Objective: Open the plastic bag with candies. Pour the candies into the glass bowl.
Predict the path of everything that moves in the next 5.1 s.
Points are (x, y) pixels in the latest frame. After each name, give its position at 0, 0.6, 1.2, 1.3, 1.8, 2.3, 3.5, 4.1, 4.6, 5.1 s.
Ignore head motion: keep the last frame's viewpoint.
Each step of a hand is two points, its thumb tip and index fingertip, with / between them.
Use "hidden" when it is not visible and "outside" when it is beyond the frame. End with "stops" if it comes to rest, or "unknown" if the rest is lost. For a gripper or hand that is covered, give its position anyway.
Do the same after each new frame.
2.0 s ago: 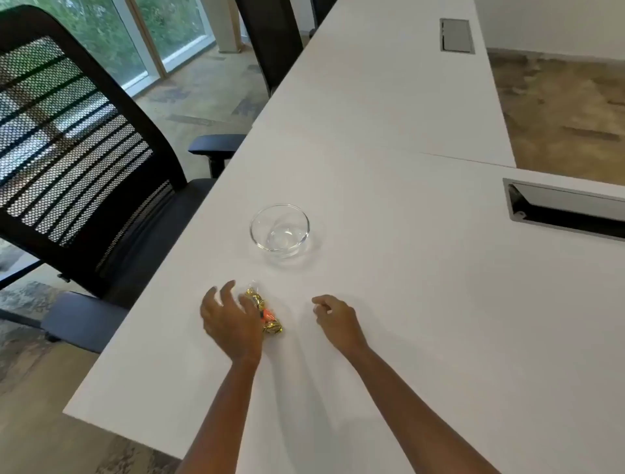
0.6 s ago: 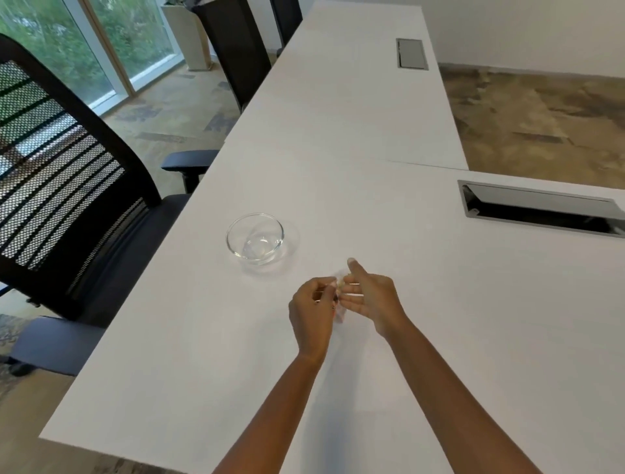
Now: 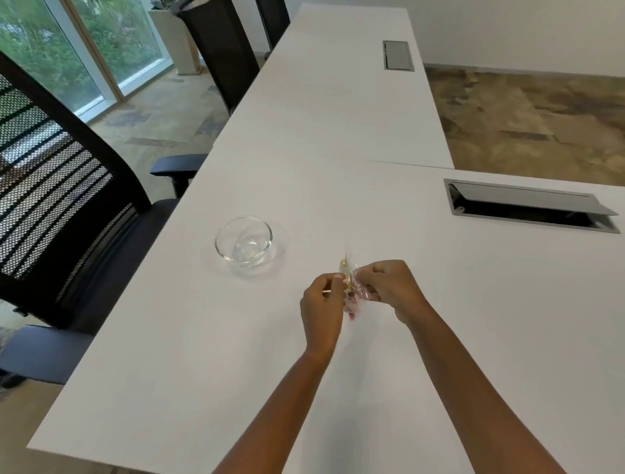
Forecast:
clear plastic bag: (350, 289) (359, 290) (357, 291) (358, 291) (359, 295) (359, 292) (359, 282) (369, 272) (358, 258) (323, 243)
orange and gold wrapped candies: (350, 295) (362, 304) (358, 303) (358, 303) (359, 300) (358, 292) (357, 282) (365, 273) (359, 262) (330, 247)
left hand: (338, 278)/(351, 282) (349, 273)/(359, 279) (351, 271)/(358, 285) (351, 274)/(354, 286) (351, 271)/(351, 273) (337, 266)/(340, 273) (337, 264)/(346, 263) (371, 240)/(379, 242) (354, 221)/(361, 218) (226, 232)/(208, 230)
right hand: (362, 280)/(361, 288) (352, 280)/(357, 288) (365, 268)/(361, 277) (367, 272)/(362, 279) (370, 273)/(366, 281) (383, 274)/(382, 281) (386, 269)/(374, 285) (398, 263)/(363, 254) (392, 255)/(352, 245) (350, 229)/(336, 235)

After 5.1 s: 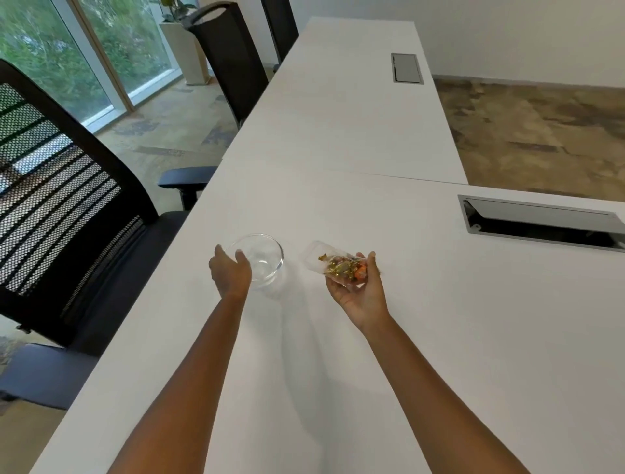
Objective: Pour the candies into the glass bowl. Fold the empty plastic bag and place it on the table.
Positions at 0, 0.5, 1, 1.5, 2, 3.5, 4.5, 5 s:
clear plastic bag: (338, 266) (290, 246) (256, 247) (258, 242) (251, 225) (353, 251) (373, 278) (371, 276)
orange and gold wrapped candies: (345, 270) (295, 249) (264, 255) (260, 265) stops
left hand: (237, 252)/(217, 249) (225, 264)/(236, 268) (225, 261)/(233, 261) (224, 261)/(234, 262) (224, 258)/(233, 260) (317, 236)/(324, 239) (332, 252)/(338, 257) (351, 267)/(358, 272)
right hand: (366, 252)/(352, 258) (305, 225)/(302, 232) (257, 227)/(250, 232) (258, 235)/(259, 236) (253, 214)/(251, 211) (384, 272)/(371, 274) (404, 316)/(397, 299) (372, 275)/(372, 277)

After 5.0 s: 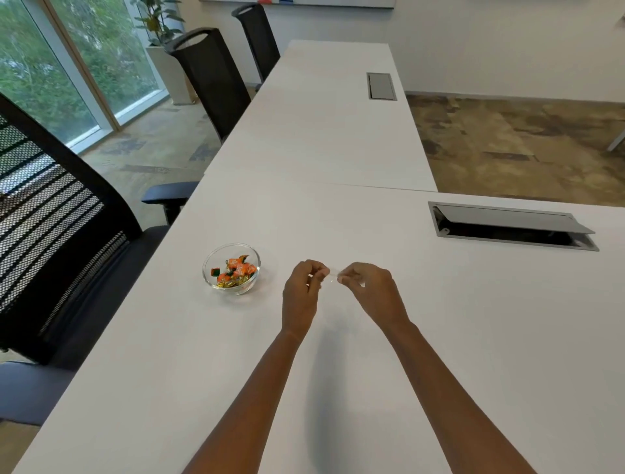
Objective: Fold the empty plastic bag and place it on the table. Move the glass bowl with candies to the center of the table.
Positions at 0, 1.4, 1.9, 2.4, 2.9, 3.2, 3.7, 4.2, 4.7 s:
clear plastic bag: (333, 276) (224, 346) stops
orange and gold wrapped candies: (234, 274) (234, 274) (234, 274) (235, 274) (264, 260) (309, 257) (362, 268) (368, 293) (369, 297)
small glass bowl: (231, 269) (231, 269) (231, 269) (232, 268) (262, 253) (308, 249) (362, 262) (367, 287) (369, 291)
left hand: (320, 270)/(326, 273) (194, 326)/(195, 319) (188, 271)/(189, 271) (200, 262)/(216, 262) (232, 245)/(244, 242) (277, 239)/(288, 236) (331, 250)/(340, 248) (340, 275)/(347, 273) (344, 279)/(350, 276)
right hand: (339, 276)/(340, 278) (244, 345)/(247, 335) (270, 260)/(263, 263) (253, 259)/(250, 257) (282, 247)/(281, 240) (330, 245)/(327, 235) (388, 259)/(382, 250) (389, 285)/(385, 276) (390, 289)/(386, 280)

